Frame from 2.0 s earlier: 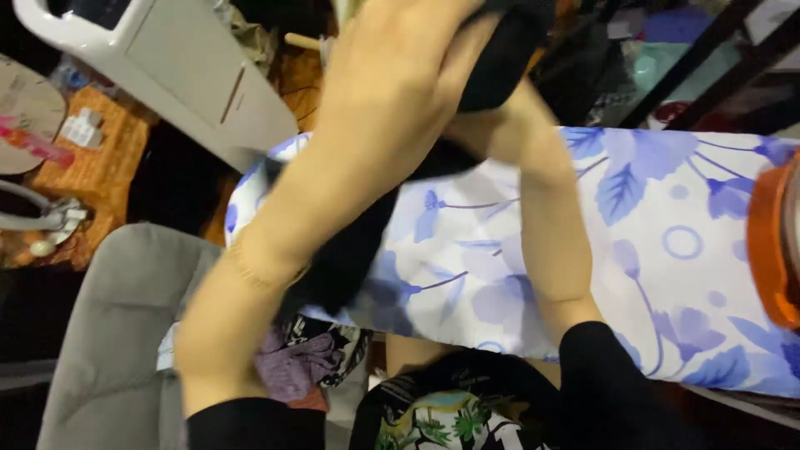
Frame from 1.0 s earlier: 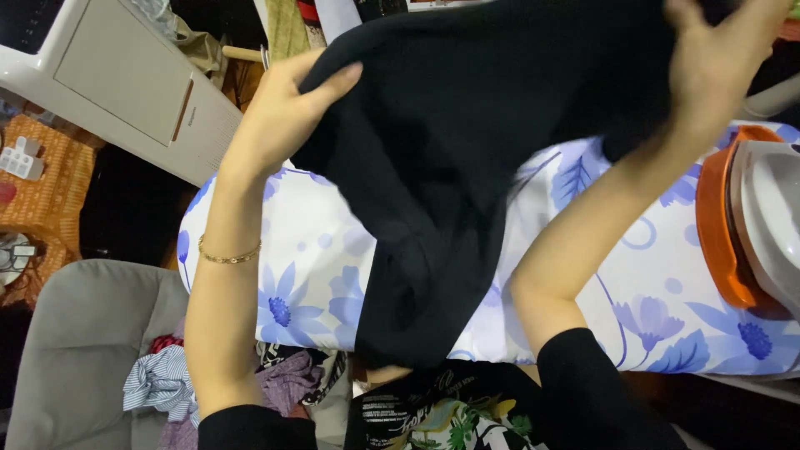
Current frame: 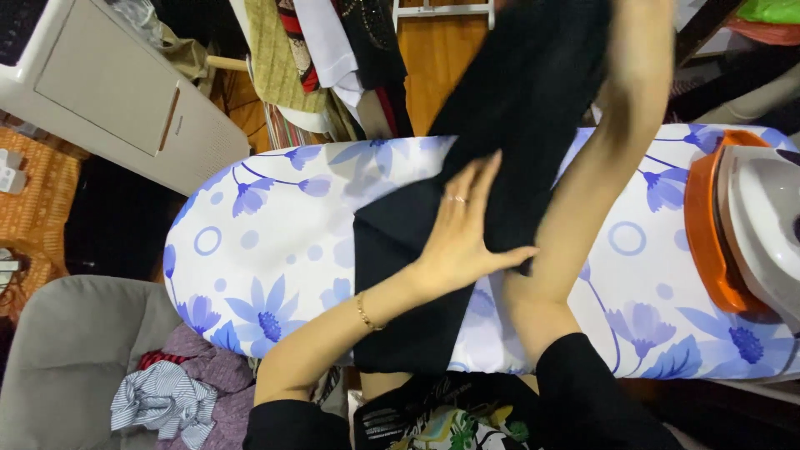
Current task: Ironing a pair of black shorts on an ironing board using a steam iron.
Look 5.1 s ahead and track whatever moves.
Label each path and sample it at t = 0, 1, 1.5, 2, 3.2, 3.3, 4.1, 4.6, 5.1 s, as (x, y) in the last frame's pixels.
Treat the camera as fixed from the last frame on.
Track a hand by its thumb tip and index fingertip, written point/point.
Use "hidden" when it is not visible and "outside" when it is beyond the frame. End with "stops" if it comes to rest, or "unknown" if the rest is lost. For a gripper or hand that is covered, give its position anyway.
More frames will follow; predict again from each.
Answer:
black shorts: (506, 156) (530, 112) (583, 79) (513, 82) (505, 139) (502, 139) (514, 118) (485, 134) (472, 187)
left hand: (532, 250)/(495, 151) (615, 91)/(656, 51) (510, 42)/(529, 23) (405, 47)/outside (391, 155)/(423, 118) (384, 152)/(418, 112) (410, 114)/(428, 96) (374, 131)/(398, 107) (339, 254)/(389, 228)

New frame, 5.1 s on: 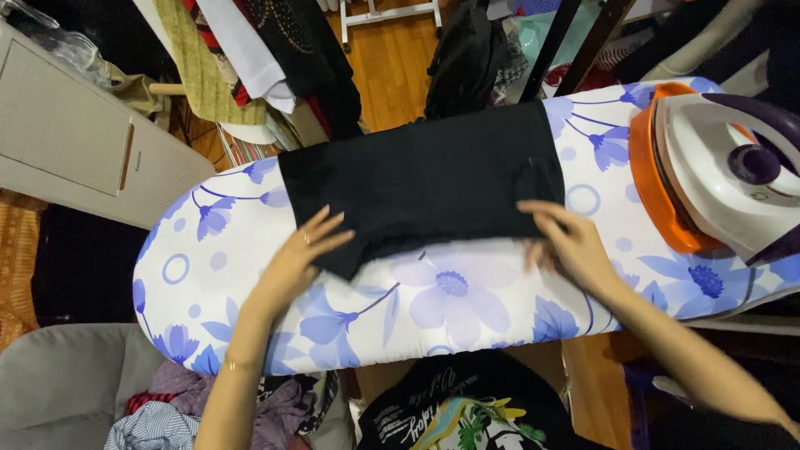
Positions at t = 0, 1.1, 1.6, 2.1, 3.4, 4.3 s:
black shorts: (425, 181) (415, 247) stops
white and purple steam iron: (738, 172) (738, 172) (717, 172) (700, 172) (483, 202) (483, 132)
left hand: (307, 267)/(352, 234) (266, 233)/(265, 212) (273, 196)/(276, 175) (281, 195)/(274, 175) (281, 210)/(271, 177) (274, 205)/(273, 177)
right hand: (533, 217)/(519, 210) (672, 236)/(668, 182) unknown

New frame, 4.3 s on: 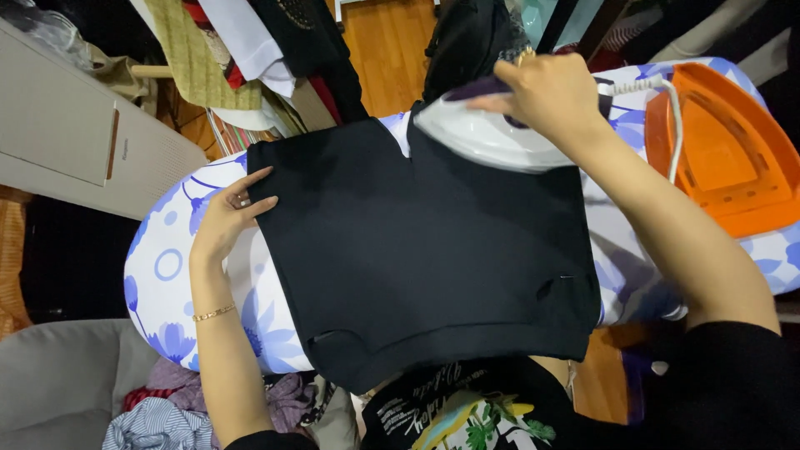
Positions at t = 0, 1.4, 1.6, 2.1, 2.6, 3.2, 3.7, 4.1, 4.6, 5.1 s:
white and purple steam iron: (512, 122) (520, 160) (526, 184) (510, 234) (527, 191) (529, 214) (534, 237) (515, 269) (524, 173) (524, 162)
right hand: (468, 109)/(522, 89) (489, 130)/(523, 139) (496, 184)/(530, 181) (484, 257)/(515, 237) (496, 158)/(530, 168) (495, 189)/(533, 192) (502, 250)/(530, 234) (489, 317)/(518, 282) (490, 142)/(525, 146) (489, 135)/(534, 138)

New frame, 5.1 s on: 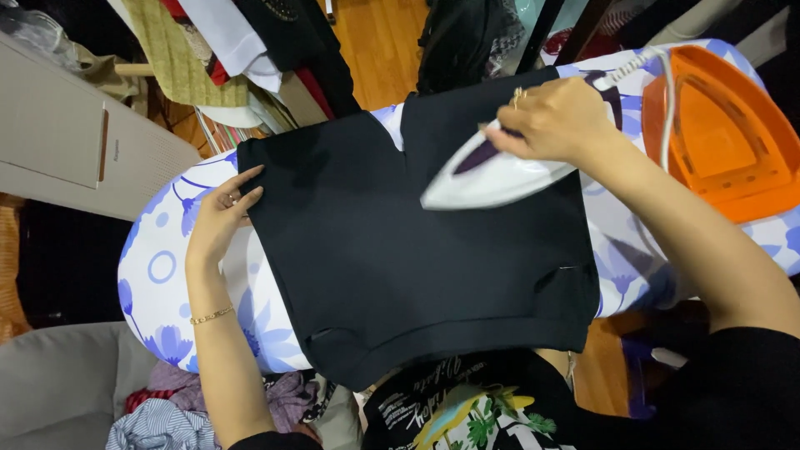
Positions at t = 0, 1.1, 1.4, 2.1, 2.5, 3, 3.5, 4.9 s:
white and purple steam iron: (519, 153) (517, 130) (524, 183) (465, 271) (386, 221) (380, 269) (358, 230) (353, 214)
right hand: (482, 125)/(529, 128) (482, 87)/(526, 103) (503, 181)/(536, 178) (441, 288)/(482, 261) (330, 241)/(368, 200) (333, 312)/(346, 260) (318, 272)/(327, 217) (298, 237)/(322, 196)

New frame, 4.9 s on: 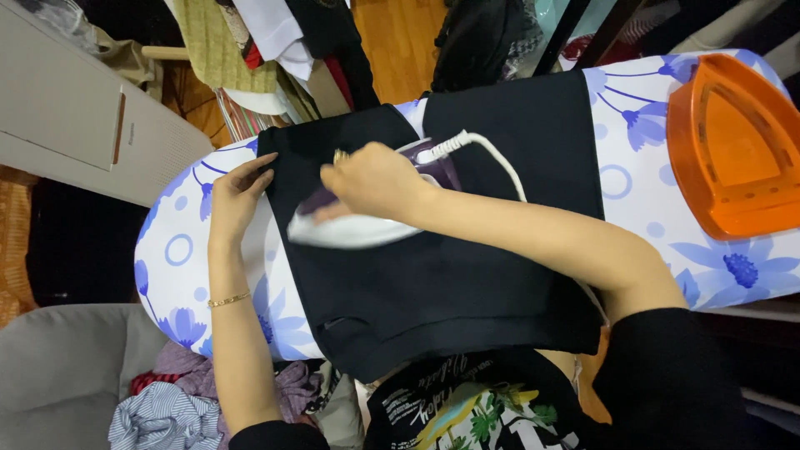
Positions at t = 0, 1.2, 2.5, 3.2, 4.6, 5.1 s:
white and purple steam iron: (372, 202) (478, 201) (540, 129) (549, 221) (553, 221) (533, 110)
right hand: (318, 222)/(342, 183) (435, 204)/(471, 175) (498, 128)/(561, 102) (511, 247)/(540, 211) (511, 236)/(542, 211) (487, 77)/(551, 82)

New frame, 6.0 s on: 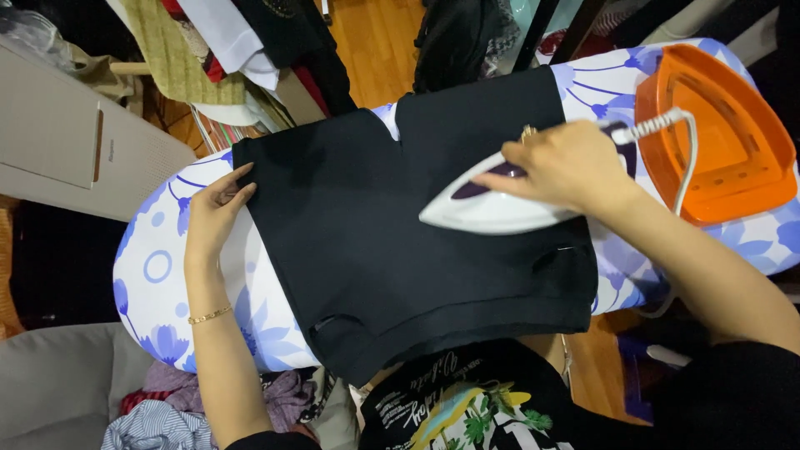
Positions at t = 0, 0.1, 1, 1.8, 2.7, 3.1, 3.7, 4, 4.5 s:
white and purple steam iron: (525, 188) (529, 201) (502, 111) (522, 145) (522, 181) (518, 207) (441, 215) (398, 231) (355, 229)
right hand: (480, 183)/(534, 172) (487, 201)/(527, 181) (484, 43)/(509, 79) (497, 92)/(532, 120) (500, 146)/(526, 164) (488, 179)/(517, 191) (395, 197)/(432, 195) (347, 257)/(377, 224) (291, 246)/(326, 218)

